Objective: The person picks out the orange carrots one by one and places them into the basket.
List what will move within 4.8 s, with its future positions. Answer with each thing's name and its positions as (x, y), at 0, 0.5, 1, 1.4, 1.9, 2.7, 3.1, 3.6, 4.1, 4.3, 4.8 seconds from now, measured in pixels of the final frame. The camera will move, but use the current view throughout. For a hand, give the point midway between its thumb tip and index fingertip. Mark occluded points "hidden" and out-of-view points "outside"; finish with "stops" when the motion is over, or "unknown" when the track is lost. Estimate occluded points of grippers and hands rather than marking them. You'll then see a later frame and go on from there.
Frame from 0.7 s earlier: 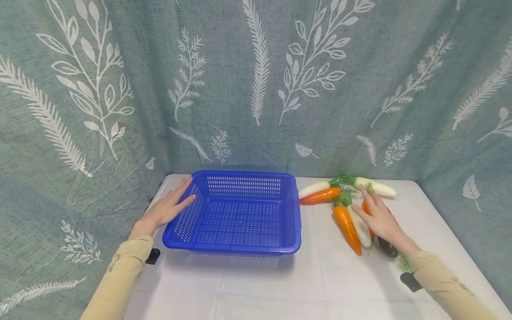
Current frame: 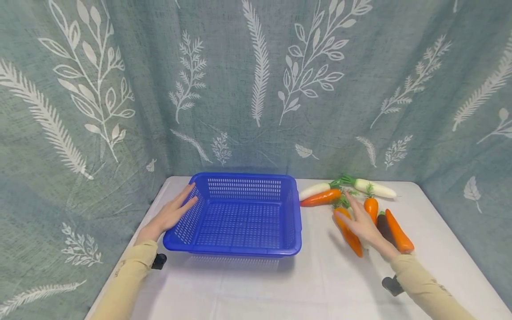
orange carrot: (348, 230) (348, 230) (342, 231) (337, 231) (336, 231) (337, 230) (337, 230) (337, 231) (338, 227) (338, 225) (337, 220)
right hand: (328, 200) (325, 203) (323, 210) (322, 212) (323, 212) (324, 212) (324, 212) (326, 213) (327, 209) (328, 207) (328, 202)

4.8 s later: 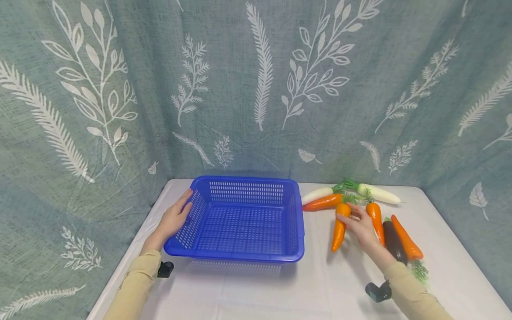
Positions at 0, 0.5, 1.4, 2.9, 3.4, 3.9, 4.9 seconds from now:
orange carrot: (340, 226) (340, 220) (332, 214) (295, 210) (278, 211) (267, 214) (248, 218)
right hand: (330, 207) (332, 200) (326, 196) (291, 193) (276, 194) (265, 197) (246, 201)

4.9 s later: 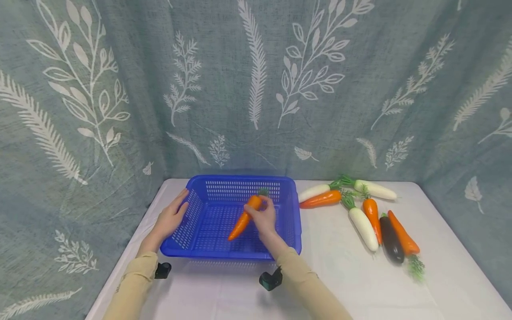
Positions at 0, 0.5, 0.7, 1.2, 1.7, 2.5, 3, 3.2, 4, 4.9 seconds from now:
orange carrot: (244, 218) (239, 226) (239, 226) (236, 230) (235, 232) (226, 228) stops
right hand: (242, 201) (234, 207) (234, 209) (232, 212) (231, 214) (225, 217) stops

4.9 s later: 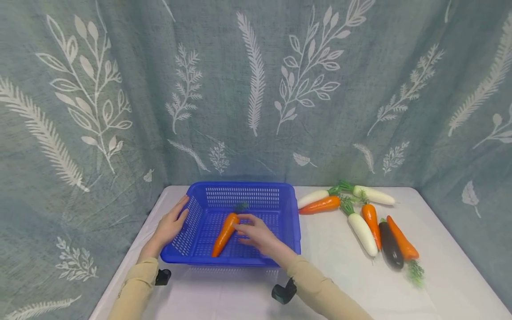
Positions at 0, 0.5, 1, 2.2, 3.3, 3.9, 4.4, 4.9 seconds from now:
orange carrot with reddish tip: (321, 205) (321, 205) (321, 205) (321, 205) (321, 205) (320, 206) (320, 211) (321, 218)
right hand: (226, 219) (238, 215) (258, 208) (316, 206) (324, 202) (323, 199) (318, 201) (318, 204)

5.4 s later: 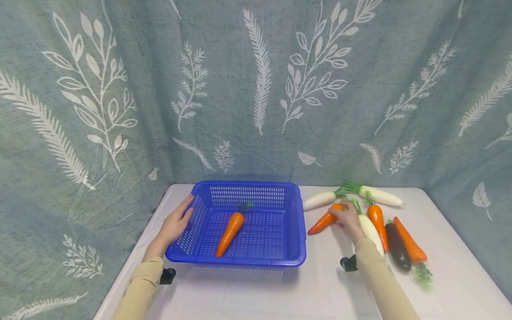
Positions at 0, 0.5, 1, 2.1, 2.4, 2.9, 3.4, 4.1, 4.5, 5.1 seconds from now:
orange carrot with reddish tip: (326, 220) (326, 221) (327, 221) (330, 216) (331, 213) (331, 208) (331, 205) (317, 206) (305, 211) (288, 214)
right hand: (322, 206) (323, 206) (323, 206) (327, 200) (327, 197) (328, 193) (330, 189) (314, 192) (304, 194) (287, 197)

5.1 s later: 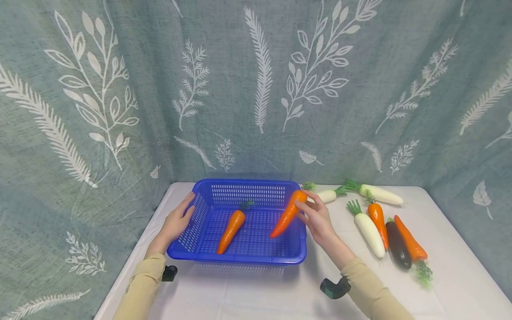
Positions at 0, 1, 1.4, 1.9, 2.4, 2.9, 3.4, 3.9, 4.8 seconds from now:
orange carrot with reddish tip: (289, 213) (265, 220) (260, 221) (251, 222) (244, 227) (244, 231) (240, 234) (230, 234) (228, 233)
right hand: (288, 196) (265, 203) (259, 203) (249, 204) (239, 208) (239, 212) (240, 218) (231, 222) (231, 222)

